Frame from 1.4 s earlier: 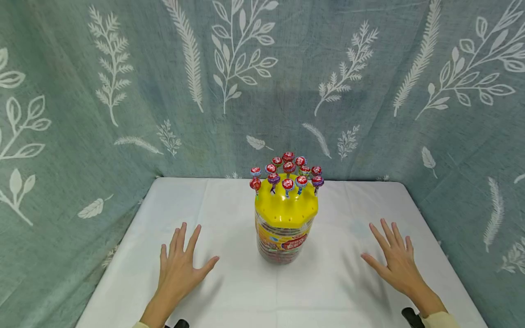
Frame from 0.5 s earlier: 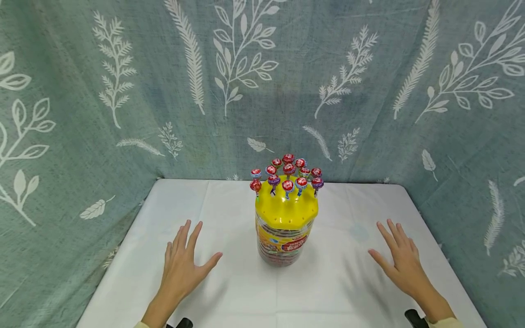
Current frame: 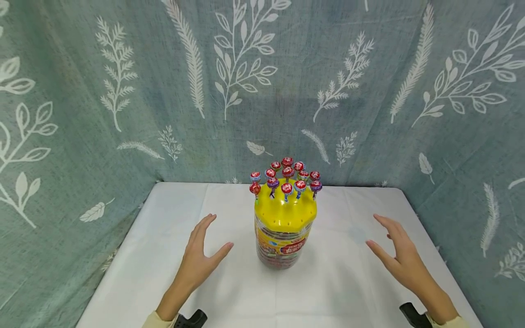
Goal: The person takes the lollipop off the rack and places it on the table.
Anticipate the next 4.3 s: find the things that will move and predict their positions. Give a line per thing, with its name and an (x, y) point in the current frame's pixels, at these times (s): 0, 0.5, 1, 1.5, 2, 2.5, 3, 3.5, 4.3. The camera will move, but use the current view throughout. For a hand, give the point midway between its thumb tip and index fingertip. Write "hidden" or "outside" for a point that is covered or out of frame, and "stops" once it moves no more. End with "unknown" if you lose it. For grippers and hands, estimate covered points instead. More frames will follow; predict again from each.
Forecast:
purple-wrapped lollipop: (316, 186) (316, 186) (316, 186) (316, 186) (315, 188) (321, 176) (329, 167) (323, 168) hidden
left hand: (215, 228) (232, 217) (249, 207) (256, 204) stops
right hand: (360, 228) (348, 217) (328, 205) (310, 192) (305, 190) (310, 180) (318, 171) (312, 171) (305, 183)

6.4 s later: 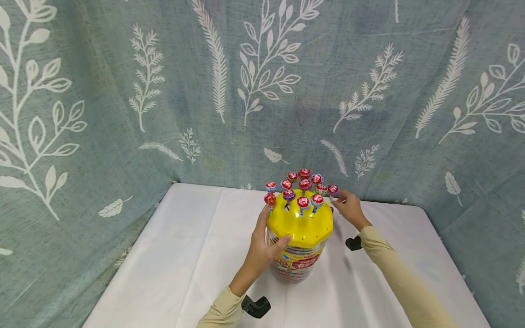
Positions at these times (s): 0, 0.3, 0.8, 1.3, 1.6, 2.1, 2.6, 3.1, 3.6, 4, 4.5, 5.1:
purple-wrapped lollipop: (333, 190) (333, 190) (333, 190) (333, 190) (333, 190) (333, 190) (333, 190) (334, 190) (334, 191) (333, 192) (349, 177) (358, 178)
right hand: (324, 198) (325, 194) (327, 190) (330, 187) (332, 187) (327, 192) (322, 194) (321, 193) (321, 193) (322, 192) (336, 180) (345, 180)

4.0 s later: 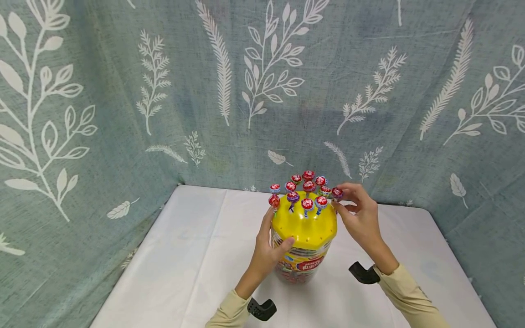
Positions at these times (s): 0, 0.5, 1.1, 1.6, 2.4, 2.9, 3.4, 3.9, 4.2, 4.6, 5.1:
purple-wrapped lollipop: (337, 193) (353, 179) (362, 180) (362, 183) (357, 195) (351, 202) (348, 208) stops
right hand: (326, 193) (340, 181) (349, 182) (350, 184) (345, 197) (340, 204) (338, 210) (338, 213) (342, 210) (346, 203) (342, 193)

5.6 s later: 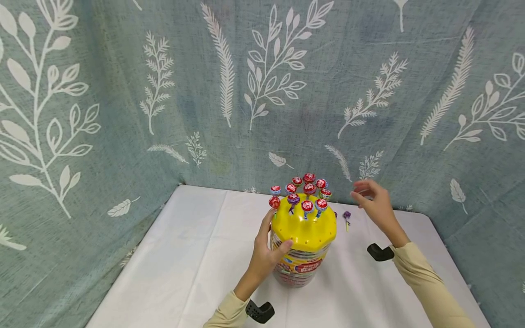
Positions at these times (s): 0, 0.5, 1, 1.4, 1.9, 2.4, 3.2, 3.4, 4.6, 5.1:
green-wrapped lollipop: (326, 193) (326, 193) (326, 193) (326, 193) (326, 193) (325, 193) (336, 184) (340, 185) (359, 190) (365, 194)
right hand: (342, 189) (341, 185) (335, 188) (326, 196) (317, 200) (316, 199) (326, 190) (330, 191) (350, 194) (355, 197)

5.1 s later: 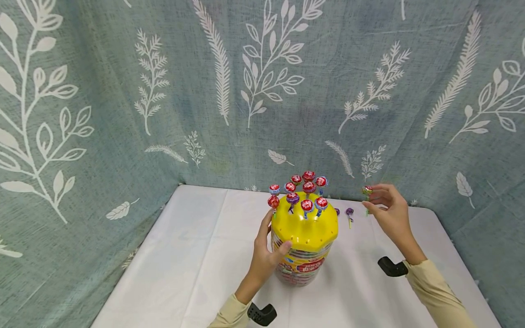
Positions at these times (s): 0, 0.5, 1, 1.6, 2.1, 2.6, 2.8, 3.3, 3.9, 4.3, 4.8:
green-wrapped lollipop: (367, 191) (368, 197) (368, 201) (364, 211) (362, 215) stops
right hand: (357, 195) (358, 200) (358, 203) (355, 214) (354, 217) (357, 217) (357, 213) (355, 203) (351, 196) (346, 195) (336, 199)

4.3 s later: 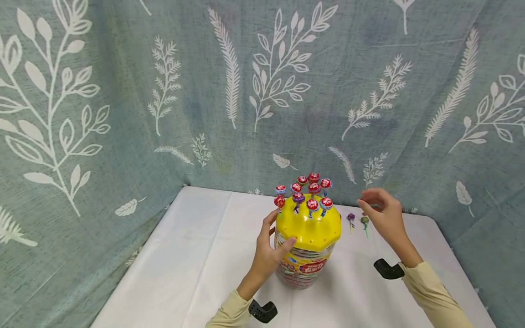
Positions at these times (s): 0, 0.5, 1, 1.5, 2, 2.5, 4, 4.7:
blue and red wrapped lollipop: (326, 203) (326, 203) (326, 203) (326, 203) (327, 204) (336, 197) (383, 194) (390, 202)
right hand: (349, 197) (341, 200) (328, 207) (317, 207) (317, 207) (325, 202) (371, 199) (380, 204)

